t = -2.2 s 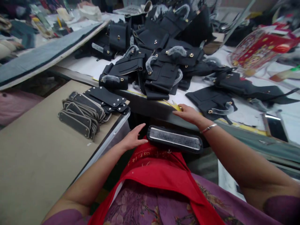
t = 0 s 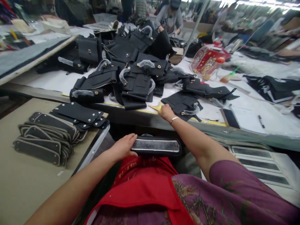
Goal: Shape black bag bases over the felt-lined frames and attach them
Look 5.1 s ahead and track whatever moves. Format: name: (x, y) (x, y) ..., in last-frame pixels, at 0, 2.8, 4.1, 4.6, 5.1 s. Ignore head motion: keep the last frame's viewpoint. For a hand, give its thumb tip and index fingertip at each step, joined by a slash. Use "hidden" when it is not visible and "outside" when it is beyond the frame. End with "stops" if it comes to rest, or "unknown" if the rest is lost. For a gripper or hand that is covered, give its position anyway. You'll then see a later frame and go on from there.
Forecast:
black leather handbag: (156, 146) (154, 140) stops
black base panel with metal feet: hidden (68, 158) (158, 144) stops
left hand: (135, 154)/(138, 136) (76, 179)/(69, 168) (138, 141)/(132, 146) (137, 142)/(131, 146) (179, 156)/(178, 138)
right hand: (159, 112)/(163, 108) (169, 157)/(171, 133) (182, 144)/(185, 150) stops

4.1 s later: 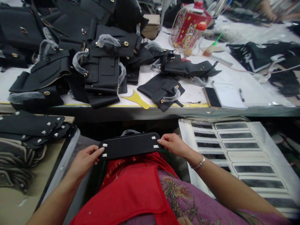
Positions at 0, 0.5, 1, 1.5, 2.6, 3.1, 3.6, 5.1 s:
left hand: (106, 148)/(101, 154) (105, 149)/(100, 154) (156, 153)/(155, 133) (157, 152)/(156, 135) (99, 147)/(98, 152) (100, 147)/(98, 152) (103, 146)/(101, 138) (123, 150)/(128, 139)
right hand: (158, 140)/(162, 146) (158, 139)/(162, 145) (159, 140)/(163, 145) (159, 140)/(164, 146) (153, 140)/(161, 146) (153, 140)/(161, 146) (155, 141)/(158, 134) (131, 150)/(129, 135)

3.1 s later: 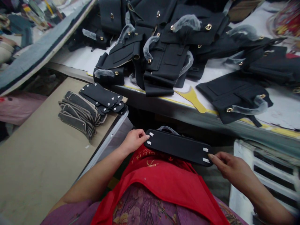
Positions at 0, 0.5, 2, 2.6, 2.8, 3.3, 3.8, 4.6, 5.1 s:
black leather handbag: (175, 138) (177, 145) (174, 144) (177, 146) (176, 146) (175, 150) (169, 149) (172, 150) (173, 150)
left hand: (150, 136)/(146, 140) (153, 137)/(153, 128) (172, 150)/(178, 140) (152, 141)/(154, 131) (151, 140)/(152, 130) (154, 142)/(152, 128) (165, 146)/(165, 134) (155, 142)/(155, 132) (152, 142)/(152, 129)
right hand: (209, 155)/(217, 167) (214, 158)/(220, 151) (180, 153)/(179, 136) (208, 156)/(202, 145) (210, 158)/(205, 146) (201, 157)/(205, 142) (169, 151)/(174, 137) (202, 156)/(203, 145) (212, 155)/(206, 148)

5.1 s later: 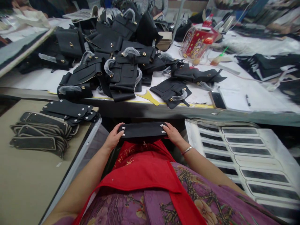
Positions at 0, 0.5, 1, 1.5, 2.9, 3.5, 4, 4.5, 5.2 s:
black leather handbag: (143, 136) (152, 137) (157, 135) (156, 134) hidden hidden hidden hidden hidden
black base panel with metal feet: (143, 129) (144, 129) (152, 123) (152, 123) hidden hidden hidden hidden hidden
black leather handbag: (171, 91) (171, 91) (171, 91) (171, 91) (171, 91) (172, 91) (180, 89) (169, 106) (150, 136)
left hand: (124, 131)/(123, 124) (152, 142)/(151, 121) (156, 134)/(157, 109) (153, 132)/(156, 108) (134, 119)/(134, 111) (173, 98)/(173, 101) (166, 85)/(169, 84) (162, 111)/(167, 117) (126, 103)/(139, 105)
right hand: (163, 127)/(161, 125) (161, 133)/(156, 134) (160, 135)/(156, 131) (152, 131)/(151, 124) unknown

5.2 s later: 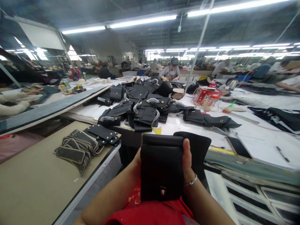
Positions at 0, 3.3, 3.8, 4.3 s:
black leather handbag: (162, 167) (157, 152) stops
left hand: (149, 133)/(157, 136) (138, 153)/(140, 157) unknown

